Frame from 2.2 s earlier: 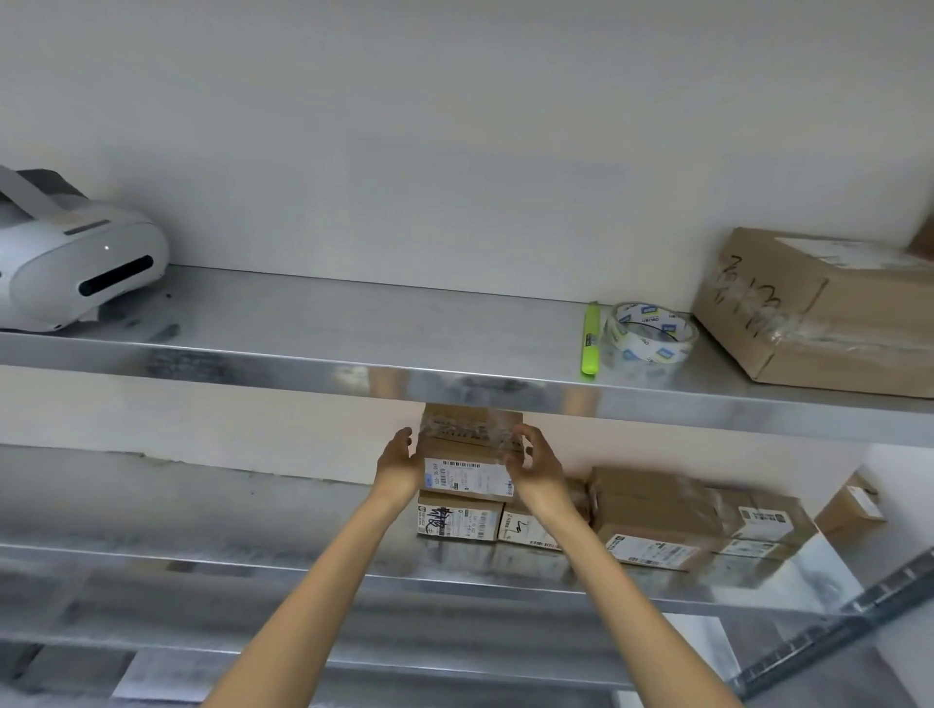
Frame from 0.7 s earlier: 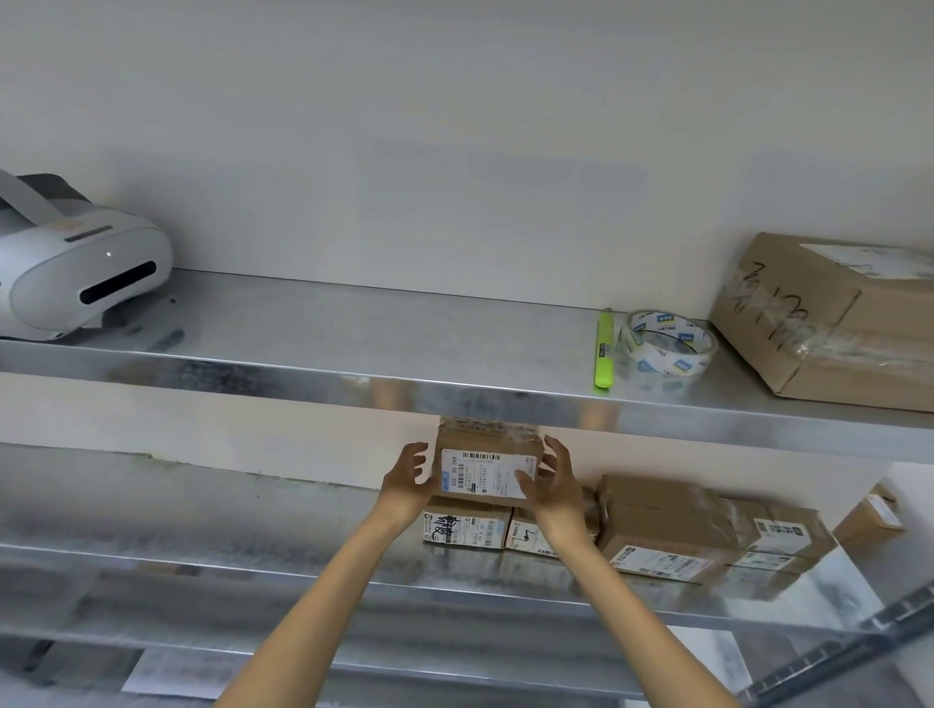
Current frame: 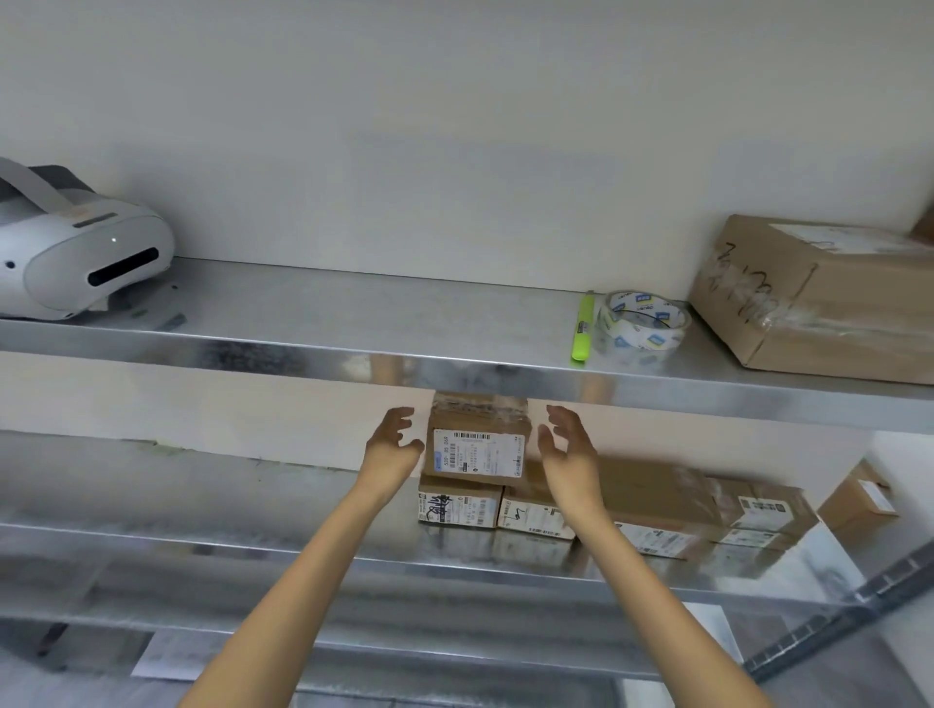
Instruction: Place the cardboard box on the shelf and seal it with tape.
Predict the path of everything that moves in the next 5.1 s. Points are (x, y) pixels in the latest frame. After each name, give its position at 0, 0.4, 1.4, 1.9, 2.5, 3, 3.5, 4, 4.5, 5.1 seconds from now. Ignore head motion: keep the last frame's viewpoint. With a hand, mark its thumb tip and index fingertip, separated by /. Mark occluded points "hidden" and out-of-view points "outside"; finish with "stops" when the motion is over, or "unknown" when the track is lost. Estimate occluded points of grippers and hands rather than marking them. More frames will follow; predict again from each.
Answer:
large cardboard box with scribbled label: (817, 298) (817, 298) (817, 298) (814, 315) (796, 314) (787, 303) (738, 208) (454, 263) (474, 280) (485, 249)
left hand: (414, 443)/(413, 413) (469, 463)/(505, 450) (820, 238)/(809, 194) (797, 253)/(831, 213) (790, 255)/(817, 228) (801, 243)/(792, 186) (726, 118)/(720, 45) (371, 190)/(363, 136) (386, 208)/(403, 217) (380, 258)/(380, 159)
right hand: (544, 427)/(549, 410) (636, 484)/(612, 487) outside outside outside outside outside (575, 195)/(556, 182) (564, 235)/(544, 245) (558, 267)/(584, 197)

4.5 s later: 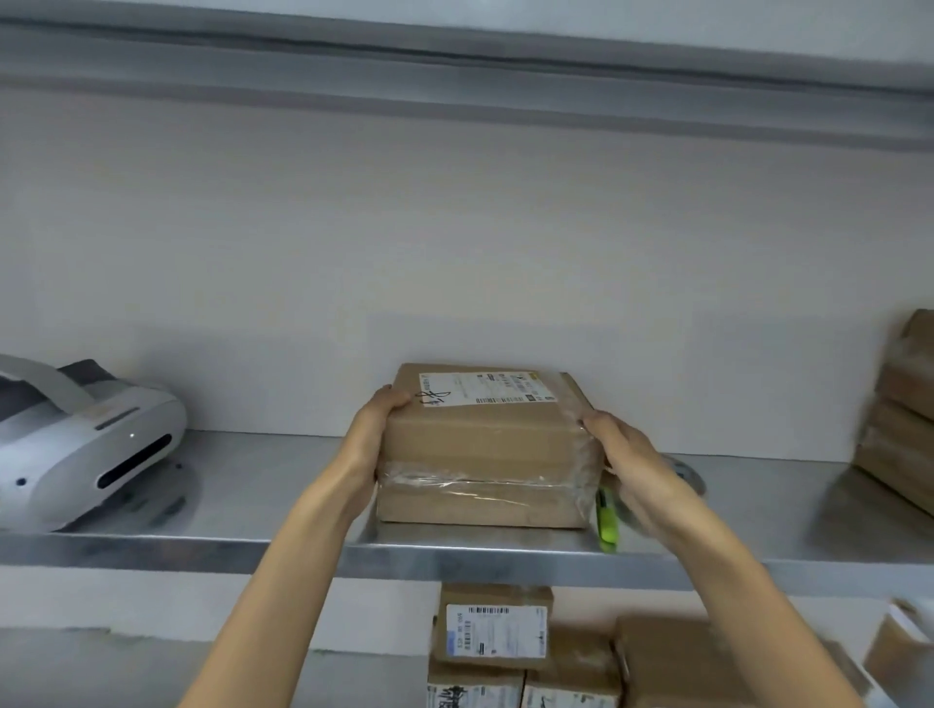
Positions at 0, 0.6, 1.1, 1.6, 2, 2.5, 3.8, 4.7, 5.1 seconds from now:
large cardboard box with scribbled label: (487, 445) (503, 421) (502, 444) (498, 439) (510, 441) (539, 428) (469, 422) (542, 428) (552, 433)
roll of clear tape: (683, 476) (683, 476) (683, 476) (683, 476) (683, 476) (683, 476) (683, 476) (686, 480) (707, 464)
left hand: (409, 392)/(427, 401) (409, 449)/(409, 356) (394, 439)/(395, 382) (387, 424)/(381, 352) (410, 428)/(405, 354) (451, 431)/(409, 351) (390, 483)/(359, 420) (497, 480)/(463, 426) (506, 493)/(418, 373)
right hand: (580, 415)/(562, 424) (581, 451)/(597, 385) (606, 432)/(606, 406) (596, 418)/(602, 396) (607, 420)/(618, 398) (634, 380)/(639, 351) (466, 392)/(460, 331) (671, 490)/(685, 506) (685, 468)/(706, 494)

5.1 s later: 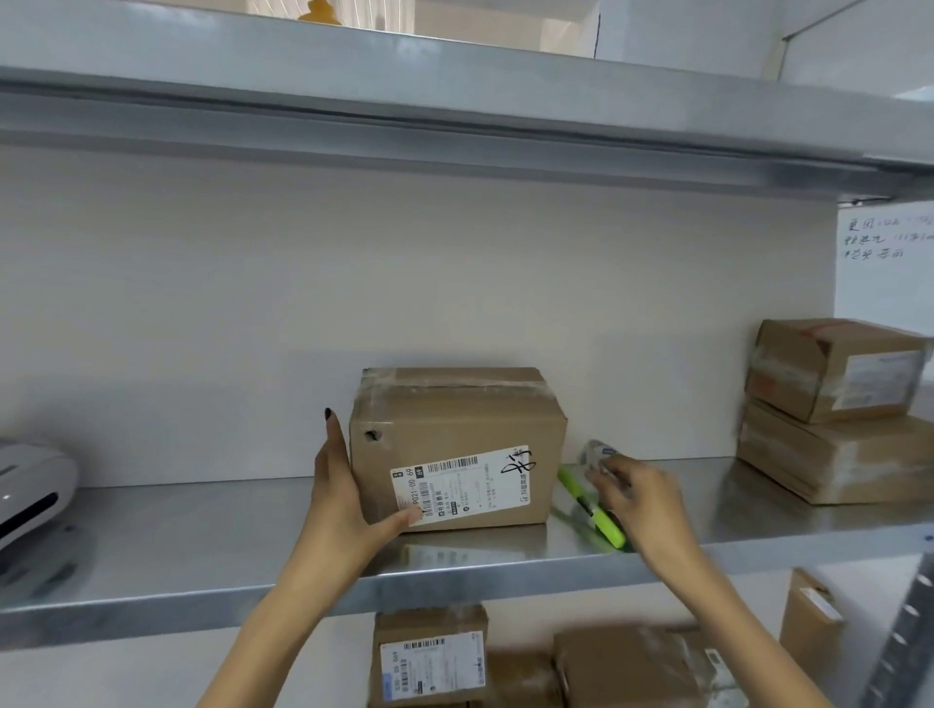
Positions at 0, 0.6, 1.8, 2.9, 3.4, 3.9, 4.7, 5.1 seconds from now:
roll of clear tape: (606, 467) (594, 478) (610, 458) (401, 555) (347, 510) (352, 496) (353, 490) (362, 486)
left hand: (423, 515)/(330, 405) (432, 506)/(334, 402) (402, 439)/(387, 407) (379, 414)/(378, 437) (355, 312)/(359, 322) (367, 333)/(370, 344) (378, 339)/(402, 341) (391, 389)/(408, 376)
right hand: (590, 473)/(608, 495) (565, 473)/(571, 448) (582, 424)/(569, 422) (397, 570)/(417, 528) (347, 509)/(342, 551) (361, 461)/(346, 502) (365, 460)/(338, 497) (370, 514)/(356, 512)

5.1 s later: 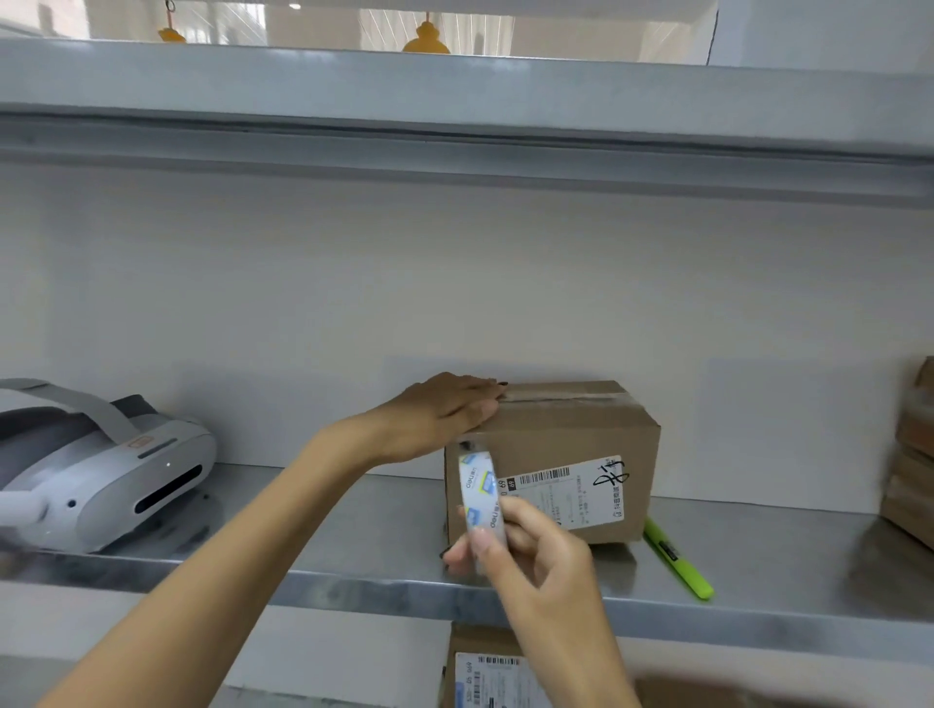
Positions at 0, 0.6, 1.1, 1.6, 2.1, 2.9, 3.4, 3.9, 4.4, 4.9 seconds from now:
large cardboard box with scribbled label: (555, 460) (545, 467) (521, 513) (536, 528) (547, 537) (559, 521) (555, 513) (528, 496) (580, 516) (578, 503)
roll of clear tape: (482, 504) (501, 524) (560, 454) (521, 455) (566, 469) (725, 592) (711, 591) (679, 486) (561, 405) (731, 449)
left hand: (491, 402)/(505, 390) (457, 526)/(487, 399) (518, 513)/(459, 432) (506, 545)/(497, 439) (510, 552)/(488, 463) (531, 556)/(509, 446) (600, 607)/(522, 507) (517, 533)/(480, 434) (578, 487)/(543, 396) (567, 489)/(559, 434)
right hand: (472, 527)/(459, 523) (516, 528)/(492, 523) (565, 407)/(544, 445) (487, 388)/(490, 440) (499, 409)/(551, 466) (637, 520)/(700, 579) (625, 514)/(695, 571) (691, 413)/(666, 486) (506, 336)/(538, 394) (644, 399)/(724, 431)

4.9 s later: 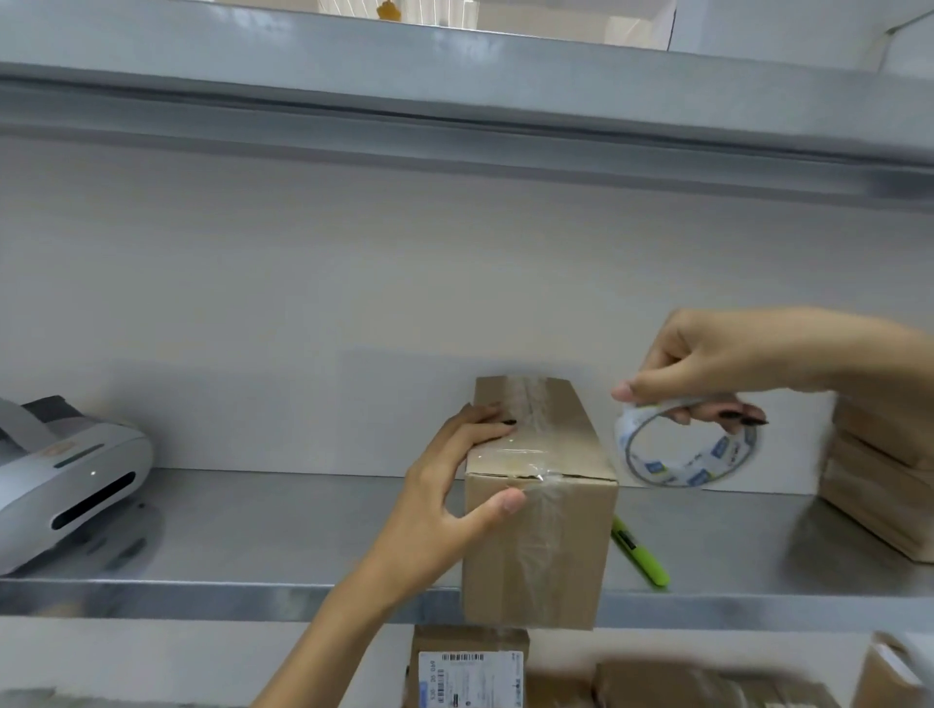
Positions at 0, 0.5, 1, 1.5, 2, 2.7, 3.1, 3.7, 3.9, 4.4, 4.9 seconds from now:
large cardboard box with scribbled label: (539, 499) (543, 498) (528, 498) (569, 529) (558, 515) (564, 507) (568, 514) (529, 501) (522, 503) (499, 502) (510, 504)
roll of clear tape: (687, 441) (681, 512) (654, 507) (525, 452) (702, 462) (722, 552) (720, 551) (548, 385) (505, 392) (670, 420) (651, 510)
left hand: (528, 486)/(520, 428) (572, 501)/(589, 392) (561, 507)/(531, 401) (520, 562)/(438, 433) (512, 519)/(508, 453) (641, 574)/(638, 449) (581, 565)/(526, 424) (513, 508)/(464, 410) (517, 492)/(455, 386) (487, 478)/(477, 436) (518, 493)/(527, 403)
right hand: (604, 392)/(681, 423) (605, 460)/(682, 485) (578, 440)/(649, 478) (474, 401)/(487, 443) (629, 409)/(699, 447) (646, 500)/(719, 522) (644, 500)/(722, 520) (552, 328)/(534, 375) (455, 326)/(476, 380) (586, 377)/(654, 407) (583, 467)/(657, 473)

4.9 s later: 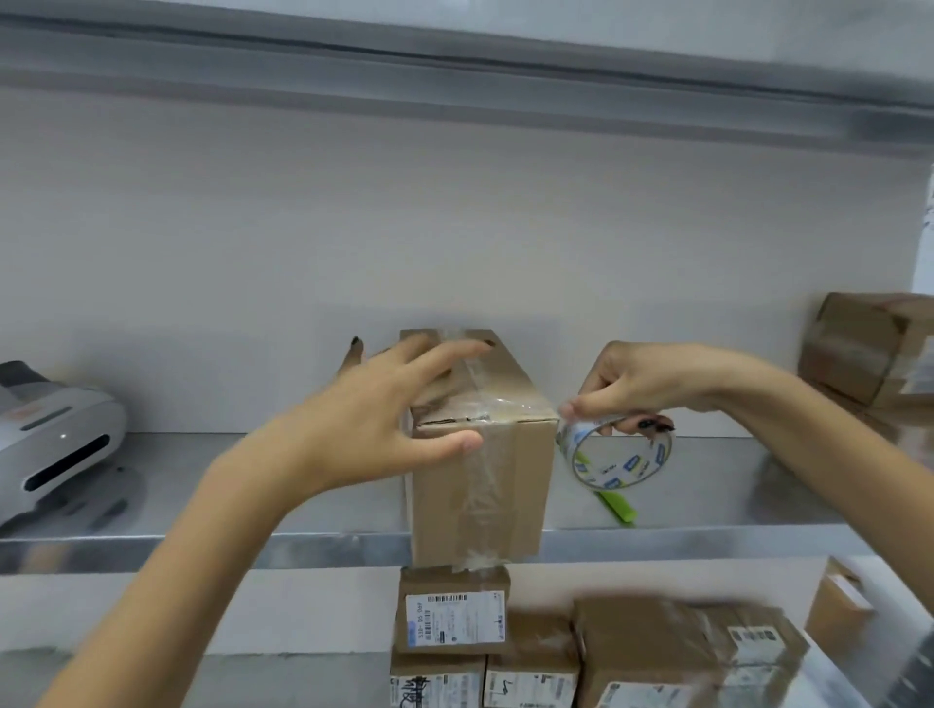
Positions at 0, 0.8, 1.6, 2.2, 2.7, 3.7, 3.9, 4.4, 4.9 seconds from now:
large cardboard box with scribbled label: (479, 445) (557, 478) (484, 463) stops
roll of clear tape: (617, 450) (544, 405) (498, 390) (510, 403) (518, 412) (518, 412) (518, 412) (518, 412) hidden
green utility knife: (613, 501) (613, 501) (613, 501) (613, 501) (613, 501) (622, 395) (651, 363) (483, 287) (452, 333)
left hand: (486, 434)/(496, 349) (500, 513)/(447, 422) (466, 479)/(432, 406) (463, 477)/(428, 401) (392, 410)/(422, 398) (415, 405)/(437, 420) (417, 412)/(422, 425) (413, 413)/(413, 423) (413, 414)/(408, 427)
right hand: (553, 412)/(622, 413) (474, 351)/(519, 401) (466, 389)/(530, 402) (478, 438)/(519, 417) (599, 433)/(611, 440) (619, 376)/(605, 319) (572, 307)/(565, 309) (451, 318)/(456, 348) (423, 362)/(457, 386)

